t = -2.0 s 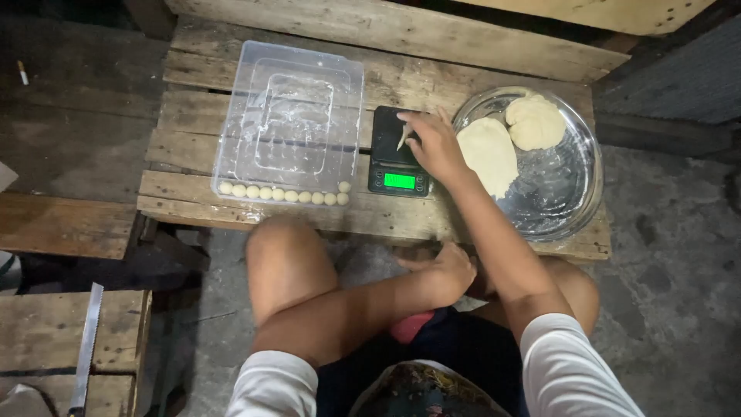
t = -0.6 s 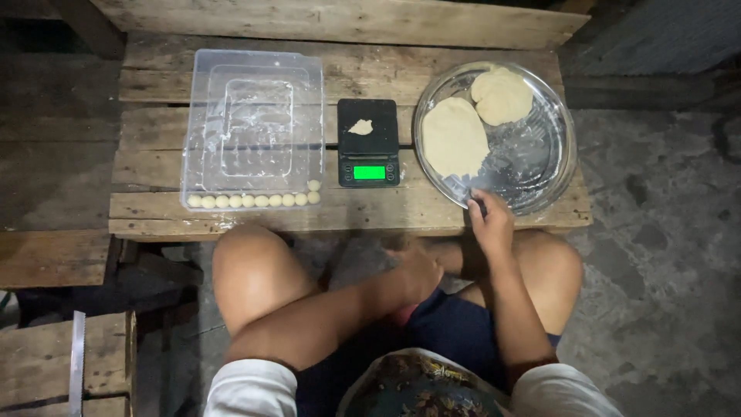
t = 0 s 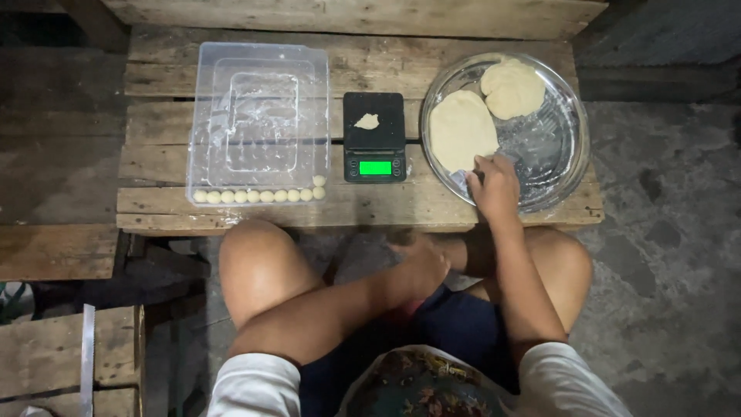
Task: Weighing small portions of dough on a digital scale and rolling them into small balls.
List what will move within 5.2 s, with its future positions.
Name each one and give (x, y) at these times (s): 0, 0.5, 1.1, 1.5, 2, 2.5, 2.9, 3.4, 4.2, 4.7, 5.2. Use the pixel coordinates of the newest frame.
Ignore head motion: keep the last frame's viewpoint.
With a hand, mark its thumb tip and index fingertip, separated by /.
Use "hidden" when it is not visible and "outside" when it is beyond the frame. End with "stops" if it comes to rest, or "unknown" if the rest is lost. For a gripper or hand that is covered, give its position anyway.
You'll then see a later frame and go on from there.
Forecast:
thin dough strip: hidden hidden hidden hidden (492, 166) (492, 168) (504, 162) (495, 166) (451, 165) (409, 148) (374, 134)
left hand: (432, 269)/(447, 257) (432, 278)/(442, 247) (442, 245)/(463, 203) (439, 241)/(466, 201) (452, 260)/(477, 228) (445, 256)/(467, 235) (440, 255)/(465, 235) (467, 205)/(472, 181) (442, 171)/(447, 161) (368, 123)/(369, 119) (362, 115)/(369, 115)
right hand: (467, 175)/(477, 158) (489, 182)/(489, 163) (481, 184)/(487, 169) (475, 182)/(493, 158) (494, 171)/(495, 166) (495, 175)/(501, 176) (521, 169)/(516, 167) (499, 168)/(503, 170) (510, 175)/(504, 180) (505, 177)/(502, 177) (500, 177)/(496, 179)

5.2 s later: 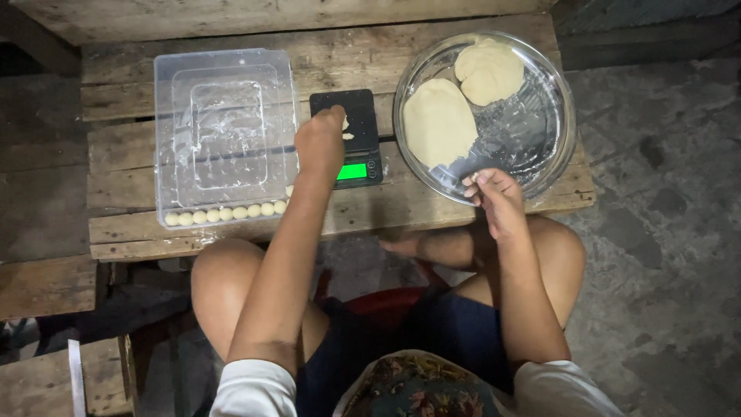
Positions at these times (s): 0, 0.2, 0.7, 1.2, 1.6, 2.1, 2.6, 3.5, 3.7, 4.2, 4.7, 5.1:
small flat dough piece: (345, 123) (345, 123) (345, 123) (345, 123) (345, 123) (344, 128) (345, 128) (355, 112) (351, 115) (337, 125) (322, 136) (322, 136)
left hand: (329, 123)/(337, 122) (330, 121)/(337, 113) (287, 99)/(283, 75) (284, 102)/(277, 82) (281, 100)/(269, 76) (277, 103)/(265, 78) (273, 102)/(262, 92) (347, 130)/(347, 115) (348, 130)/(349, 124) (335, 118)/(335, 126) (298, 111)/(291, 111) (298, 111)/(295, 112)
right hand: (481, 177)/(478, 178) (479, 176)/(476, 175) (449, 168)/(465, 138) (443, 136)/(465, 123) (366, 154)/(366, 142) (351, 133)/(354, 128) (350, 129)/(346, 127) (353, 121)/(358, 102) (348, 121)/(354, 113) (359, 130)/(375, 120) (365, 133)/(368, 118) (367, 130)/(363, 116)

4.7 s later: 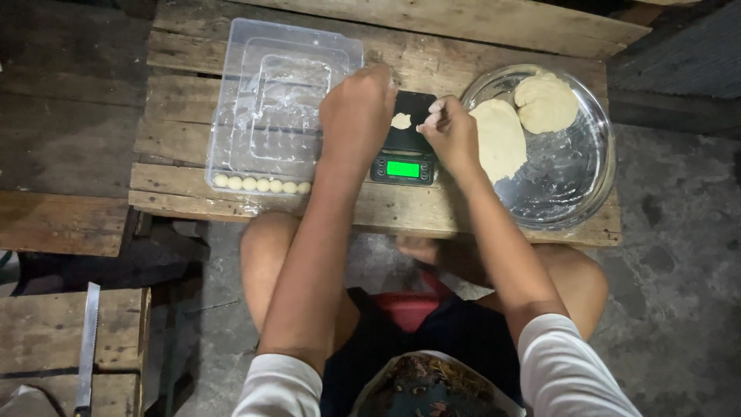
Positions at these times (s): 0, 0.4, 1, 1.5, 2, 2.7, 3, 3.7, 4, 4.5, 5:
left hand: (388, 90)/(380, 89) (388, 91)/(382, 91) (391, 96)/(385, 98) (455, 117)/(458, 115) (443, 98)/(445, 90) (480, 145)/(479, 119) (454, 109)/(457, 100) (441, 101)/(444, 90) stops
right hand: (424, 129)/(433, 114) (426, 126)/(428, 111) (420, 125)/(423, 109) (451, 115)/(453, 98) (497, 115)/(490, 120) (491, 144)/(483, 147) (530, 128)/(514, 125) (436, 121)/(440, 128) (441, 129)/(441, 129) (438, 130)/(438, 128) (435, 124)/(436, 123)

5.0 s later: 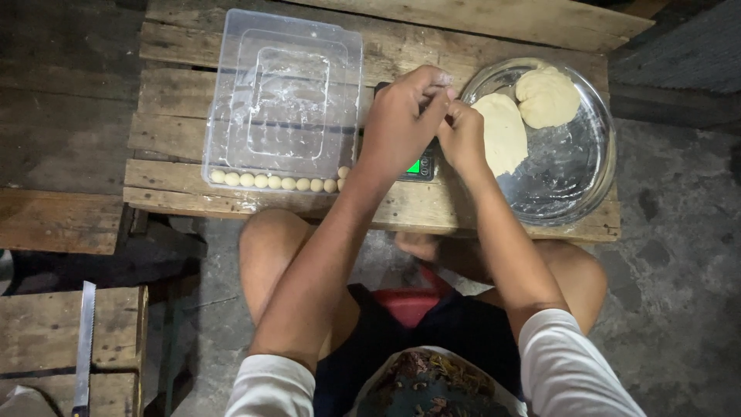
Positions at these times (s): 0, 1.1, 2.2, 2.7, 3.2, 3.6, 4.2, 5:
left hand: (446, 97)/(445, 85) (445, 103)/(444, 79) (437, 89)/(439, 89) (424, 72)/(432, 64) (417, 58)/(414, 77) (410, 55)/(388, 99) stops
right hand: (436, 117)/(436, 116) (435, 113)/(435, 106) (452, 150)/(451, 140) (435, 131)/(432, 119) (421, 126)/(419, 115) (397, 111)/(401, 98) (411, 102)/(413, 104) (440, 93)/(440, 75)

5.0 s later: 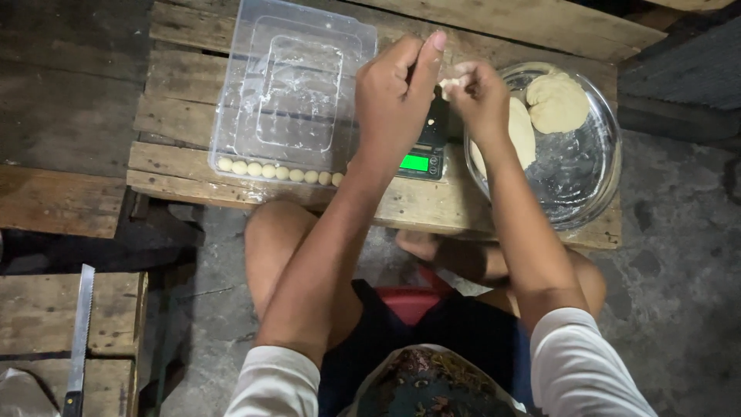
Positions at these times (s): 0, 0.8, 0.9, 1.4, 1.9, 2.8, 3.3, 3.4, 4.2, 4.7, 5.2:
small flat dough piece: (449, 86) (444, 93) (445, 98) hidden hidden hidden hidden hidden (425, 116) stops
left hand: (437, 42)/(416, 86) (442, 57)/(441, 51) (447, 63)/(443, 59) (452, 64)/(450, 57) (450, 69)/(452, 58) (457, 71)/(456, 67) (441, 57)/(445, 44) (438, 55)/(442, 42) (436, 52)/(435, 48) (436, 48)/(435, 64) (443, 56)/(442, 50)
right hand: (452, 90)/(454, 73) (440, 104)/(446, 80) (438, 103)/(443, 81) (426, 106)/(436, 77) (439, 98)/(443, 76) (479, 168)/(488, 152) (449, 169)/(452, 153) (436, 172)/(442, 156) (425, 172)/(437, 161) (442, 131)/(447, 112) (433, 119)/(434, 117)

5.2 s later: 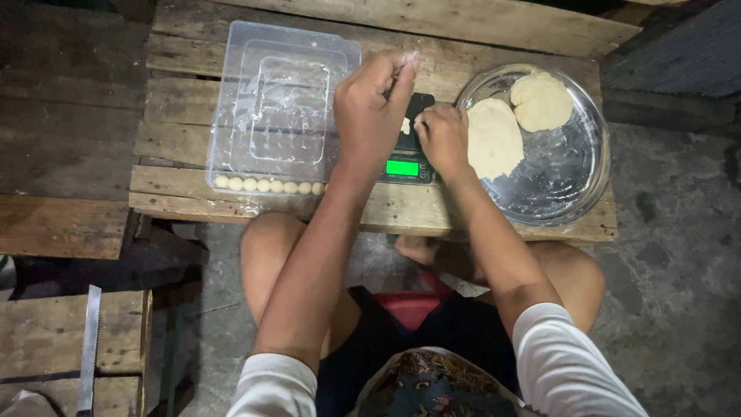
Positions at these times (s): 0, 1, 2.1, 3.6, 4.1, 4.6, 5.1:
tiny dough bit: (418, 124) (443, 106) (417, 134) (417, 134) (417, 134) hidden hidden
right hand: (419, 126)/(420, 124) (446, 110)/(452, 104) (433, 121)/(432, 115) (413, 96)/(415, 97) (430, 100)/(431, 88) (422, 101)/(423, 94) (415, 115)/(415, 100)

